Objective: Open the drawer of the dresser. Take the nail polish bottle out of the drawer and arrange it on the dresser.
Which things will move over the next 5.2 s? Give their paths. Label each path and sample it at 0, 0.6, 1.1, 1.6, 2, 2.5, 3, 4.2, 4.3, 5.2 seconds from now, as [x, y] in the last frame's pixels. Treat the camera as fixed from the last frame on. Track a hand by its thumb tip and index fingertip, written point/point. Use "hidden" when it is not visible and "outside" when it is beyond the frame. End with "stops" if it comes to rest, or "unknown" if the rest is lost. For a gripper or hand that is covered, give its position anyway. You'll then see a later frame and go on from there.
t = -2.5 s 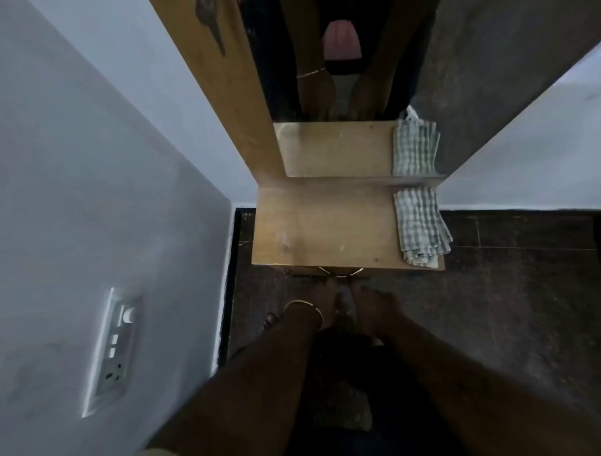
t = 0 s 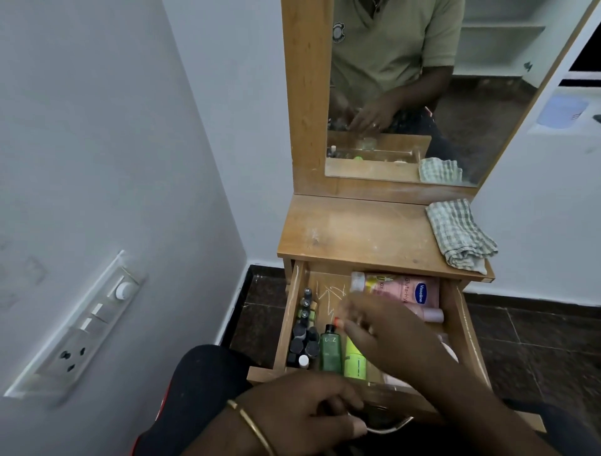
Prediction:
lime green nail polish bottle: [306, 301] hidden hidden hidden [311, 239] [324, 215] [321, 203] [323, 189] stops
yellow-orange nail polish bottle: [304, 313] [315, 303] [324, 293] [332, 283] [344, 225] [338, 214] [340, 203] [341, 190] stops
beige nail polish bottle with black cap: [302, 324] [302, 324] [302, 324] [302, 324] [302, 324] [302, 324] [302, 324] [302, 324] [302, 324] [307, 303]

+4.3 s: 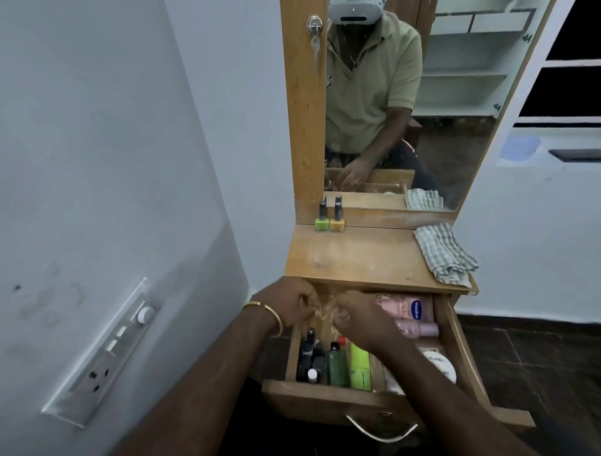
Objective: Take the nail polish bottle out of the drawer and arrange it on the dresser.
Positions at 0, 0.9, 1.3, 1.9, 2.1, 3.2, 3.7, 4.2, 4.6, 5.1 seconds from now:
beige nail polish bottle with black cap: [311, 338] [312, 322] [321, 252] [324, 246] [323, 244] [322, 229] stops
lavender nail polish bottle with black cap: [318, 352] [320, 341] [343, 252] [338, 247] [337, 249] [337, 232] stops
nail polish bottle with grey-labelled cap: [306, 349] [306, 349] [306, 349] [306, 349] [306, 349] [306, 349] [306, 349] [306, 349] [309, 341] [311, 331]
left hand: [315, 310]/[316, 308] [311, 307]/[315, 308] [318, 236]/[321, 237] [324, 235]/[328, 226] [322, 251]/[321, 227] [321, 227]/[318, 223] [313, 240]/[309, 230] [312, 335]/[314, 328] [310, 347]/[314, 337] [312, 337]/[321, 327]
right hand: [336, 319]/[326, 313] [322, 328]/[322, 327] [351, 242]/[348, 244] [340, 236]/[339, 238] [333, 249]/[336, 237] [335, 236]/[340, 228] [335, 246]/[344, 231] [328, 321]/[327, 315] [333, 345]/[325, 339] [327, 347]/[321, 337]

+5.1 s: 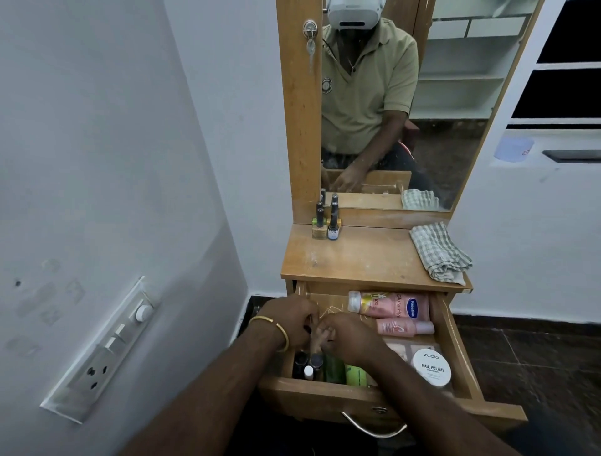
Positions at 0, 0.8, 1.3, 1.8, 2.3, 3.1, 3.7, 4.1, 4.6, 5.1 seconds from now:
nail polish bottle with grey-labelled cap: [308, 328] [313, 302] [308, 303] [305, 284] [312, 242] [322, 232] stops
nude nail polish bottle with wide dark cap: [316, 361] [316, 361] [317, 361] [322, 319] [336, 243] [333, 232] stops
left hand: [309, 334]/[318, 325] [321, 315]/[316, 306] [318, 313]/[312, 302] [314, 290]/[308, 278] [322, 249]/[316, 236] [324, 243]/[318, 227] [323, 240]/[317, 230] [325, 243]/[316, 231] [319, 248]/[305, 235] [307, 286]/[296, 273]
right hand: [324, 344]/[317, 334] [312, 319]/[313, 320] [325, 372]/[313, 352] [319, 327]/[319, 320] [335, 245]/[336, 229] [332, 243]/[335, 222] [331, 241]/[335, 219] [333, 245]/[337, 220] [336, 248]/[339, 221] [297, 345]/[306, 343]

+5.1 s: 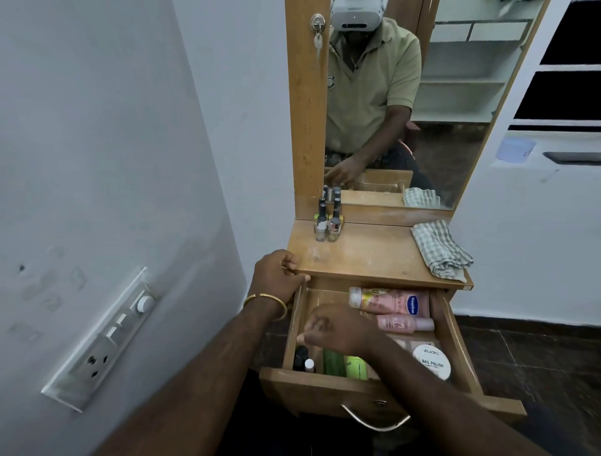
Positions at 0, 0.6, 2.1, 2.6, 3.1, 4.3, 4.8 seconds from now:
brown nail polish bottle with wide dark cap: [301, 354] [305, 348] [304, 278] [304, 268] [311, 243] [321, 233] [321, 233]
dark nail polish bottle with white cap: [309, 366] [309, 366] [309, 366] [309, 364] [333, 256] [331, 234] [331, 232]
left hand: [309, 279]/[298, 267] [304, 286]/[295, 276] [308, 293]/[302, 283] [311, 282]/[306, 271] [317, 254]/[311, 241] [327, 246]/[318, 234] [327, 248]/[315, 234]
right hand: [298, 338]/[308, 337] [310, 334]/[301, 338] [321, 337]/[310, 320] [309, 365]/[302, 360] [336, 254]/[332, 243] [333, 245]/[336, 238] [329, 247]/[336, 236]

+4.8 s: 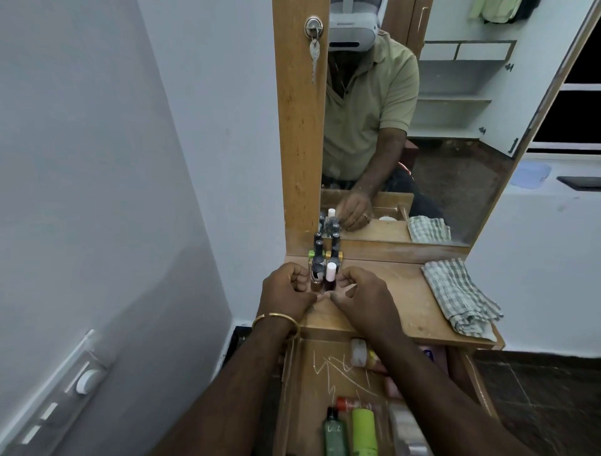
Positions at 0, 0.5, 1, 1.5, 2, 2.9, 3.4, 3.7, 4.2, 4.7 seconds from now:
small nail polish bottle with black cap: outside outside outside [307, 415] [324, 357] [312, 355] [309, 330] [310, 308] [312, 291] [317, 286]
pink lip balm tube with red cap: [353, 404] [353, 404] [353, 404] [353, 404] [353, 404] [346, 407] [346, 375] [352, 344] [333, 290] [328, 285]
left hand: [325, 298]/[310, 279] [305, 321]/[296, 303] [305, 359]/[298, 340] [292, 351]/[306, 337] [322, 375]/[328, 351] [318, 370]/[318, 344] [318, 344]/[315, 321] [317, 320]/[318, 295] [314, 311]/[311, 288] [316, 300]/[312, 288]
right hand: [328, 296]/[337, 283] [317, 360]/[329, 348] outside [303, 419]/[315, 424] [320, 361]/[324, 358] [352, 405]/[349, 388] [344, 382]/[344, 367] [342, 356]/[342, 336] [328, 304]/[330, 289] [324, 306]/[330, 289]

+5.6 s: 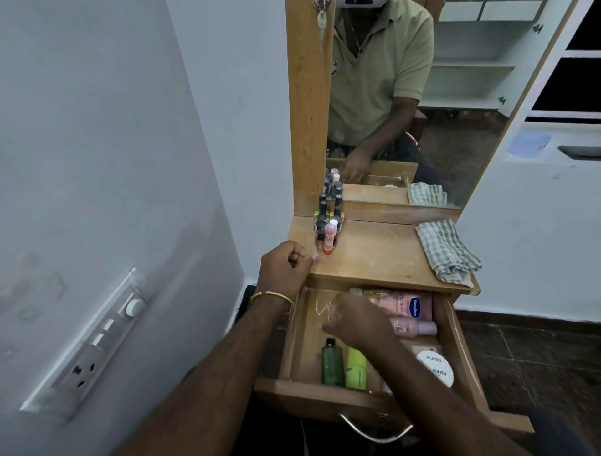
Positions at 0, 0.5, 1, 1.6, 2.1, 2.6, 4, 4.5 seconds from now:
translucent green bottle with black cap: [332, 363] [330, 374] [323, 279] [314, 248] stops
neon yellow-green cylindrical bottle: [356, 368] [356, 368] [356, 368] [356, 368] [350, 364] [353, 323] [354, 211] [356, 210]
left hand: [315, 255]/[307, 260] [312, 287]/[311, 287] [326, 308]/[316, 288] [319, 257]/[312, 240] [316, 256]/[308, 238] [293, 226]/[301, 230] [312, 237]/[312, 233] [311, 240]/[313, 240]
right hand: [320, 324]/[330, 312] [320, 354]/[329, 337] [312, 269]/[333, 257] [341, 302]/[356, 291] [331, 365]/[351, 332] [340, 325]/[353, 293] [350, 227]/[359, 218] [361, 251]/[368, 236]

